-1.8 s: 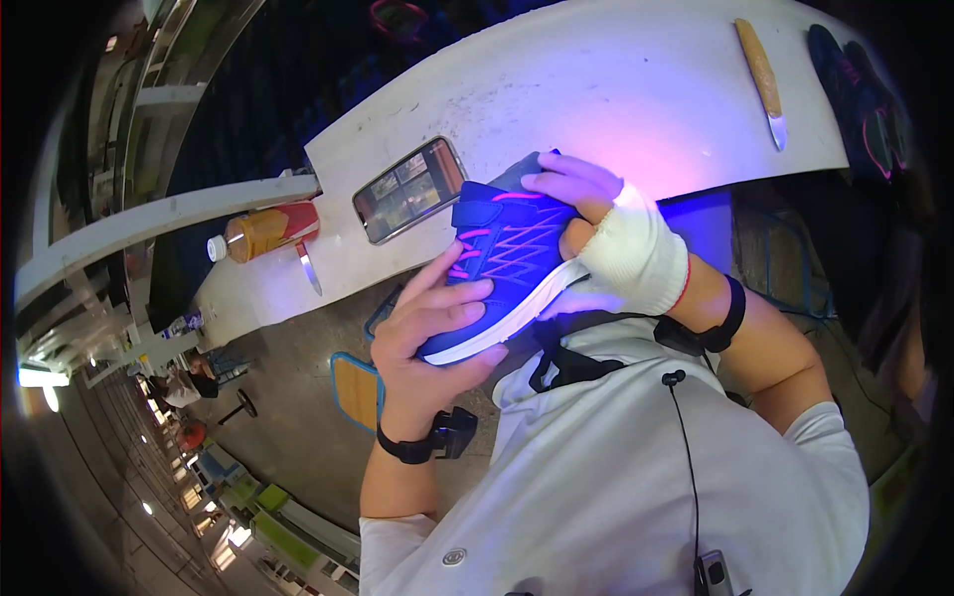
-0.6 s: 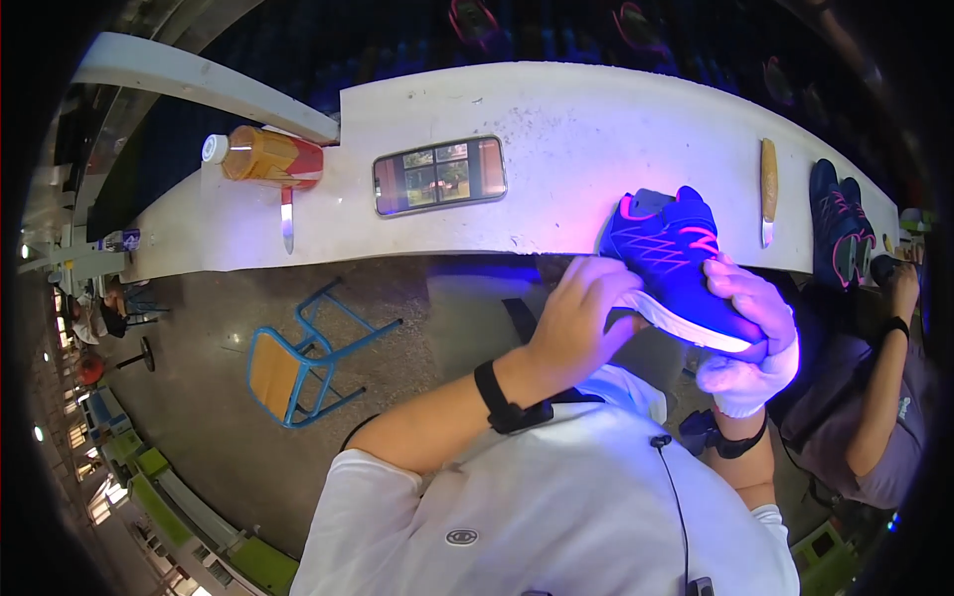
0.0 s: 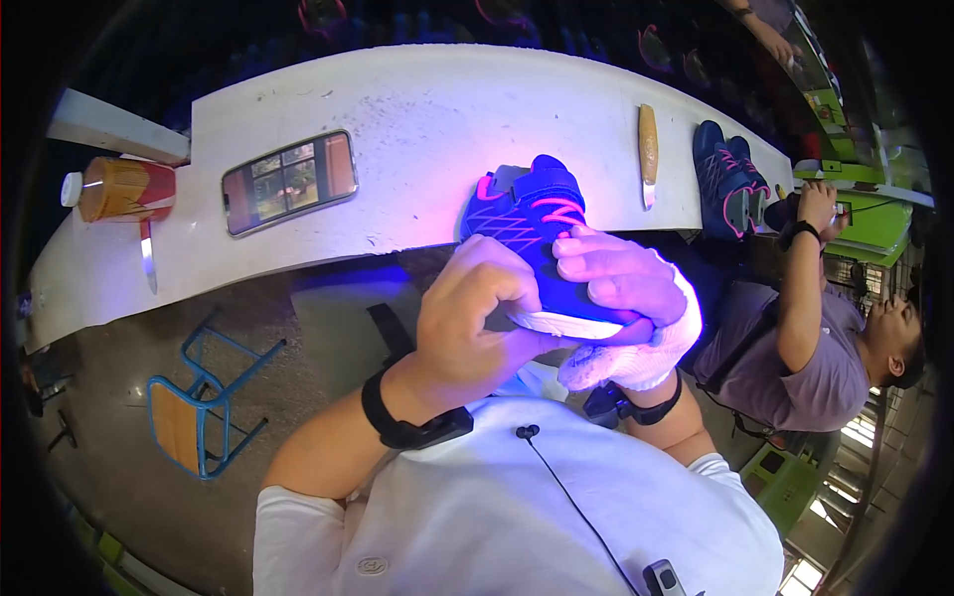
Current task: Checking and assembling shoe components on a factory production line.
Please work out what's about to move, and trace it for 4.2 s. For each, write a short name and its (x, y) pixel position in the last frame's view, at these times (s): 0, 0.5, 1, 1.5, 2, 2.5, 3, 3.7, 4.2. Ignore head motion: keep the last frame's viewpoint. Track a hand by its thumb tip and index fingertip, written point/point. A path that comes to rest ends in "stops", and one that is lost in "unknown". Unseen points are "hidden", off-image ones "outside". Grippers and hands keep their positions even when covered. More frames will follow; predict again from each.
navy sneaker with pink laces and white sole: (549, 253) (591, 228) (578, 211) (558, 179) (564, 178) (560, 136) (654, 258) (469, 254) hidden
left hand: (567, 327)/(532, 302) (558, 268)/(559, 237) (553, 259)/(574, 216) (553, 233)/(586, 100) (532, 241)/(502, 142) (566, 156)/(515, 100) (602, 287)/(631, 203) (456, 311)/(416, 224) (425, 303)/(371, 218)
right hand: (548, 391)/(593, 291) (674, 266)/(656, 247) (585, 269)/(619, 223) (602, 185)/(584, 170) (659, 117)/(623, 124) (596, 43)/(556, 42) (686, 280)/(673, 184) (538, 250)/(519, 200) (684, 46)/(675, 35)

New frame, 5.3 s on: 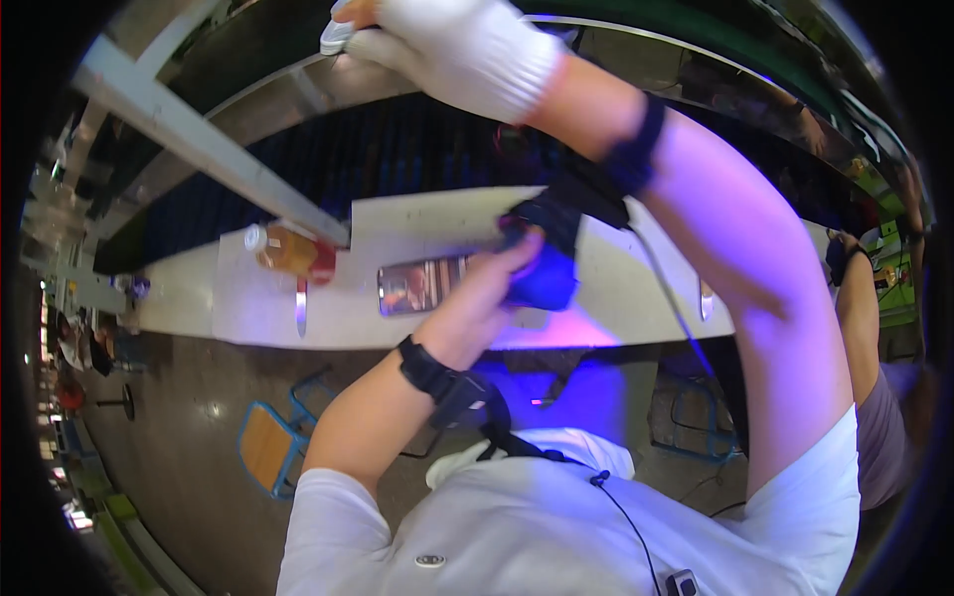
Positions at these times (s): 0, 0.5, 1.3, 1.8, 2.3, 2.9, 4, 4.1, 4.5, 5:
navy shoe upper with pink laces: (543, 253) (578, 274) (612, 338) (592, 351) (575, 342) (532, 347) (609, 340) (610, 342) (598, 341) (603, 346)
white and dark shoe sole: (340, 33) (696, 327) (610, 372) (590, 400) (574, 391) (513, 402) (629, 377) (624, 382) (609, 392) (616, 397)
left hand: (533, 229)/(551, 238) (625, 284)/(603, 255) (572, 374)/(575, 366) (585, 427)/(549, 399) (554, 396)/(551, 365) (529, 421)/(518, 371) (592, 397)/(612, 332) (591, 393)/(593, 337) (617, 401)/(591, 376) (627, 412)/(604, 378)
right hand: (383, 77)/(365, 40) (741, 315)/(734, 303) (621, 383)/(637, 360) (588, 421)/(622, 390) (560, 410)/(588, 381) (541, 404)/(558, 369) (618, 428)/(658, 347) (621, 436)/(657, 350) (601, 430)/(628, 348) (615, 433)/(644, 372)

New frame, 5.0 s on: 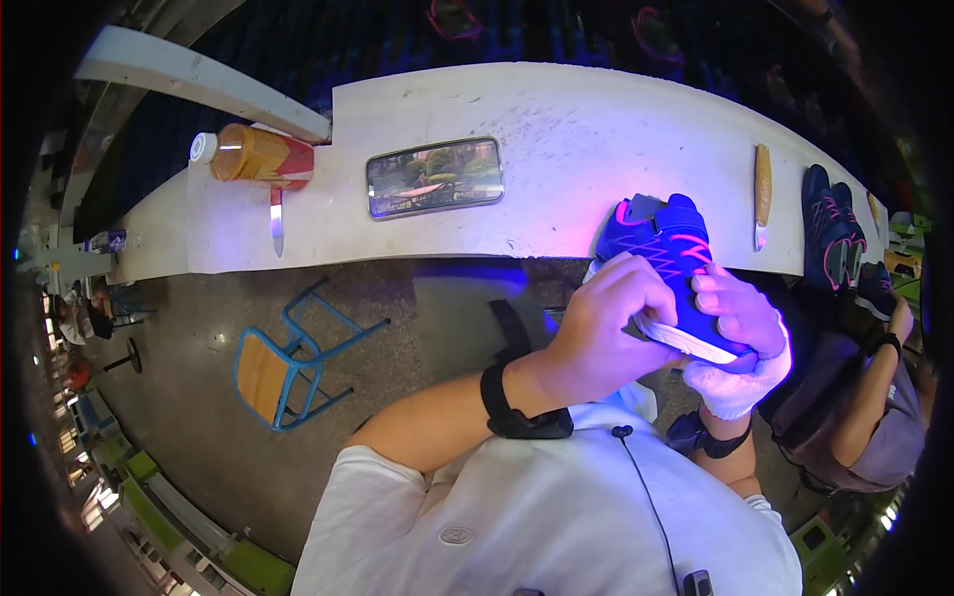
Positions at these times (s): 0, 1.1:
navy shoe upper with pink laces: (668, 271) (684, 243)
white and dark shoe sole: (678, 340) (675, 271)
left hand: (682, 356)/(664, 313) (631, 271)/(644, 213)
right hand: (677, 390)/(721, 316) (706, 279)/(722, 251)

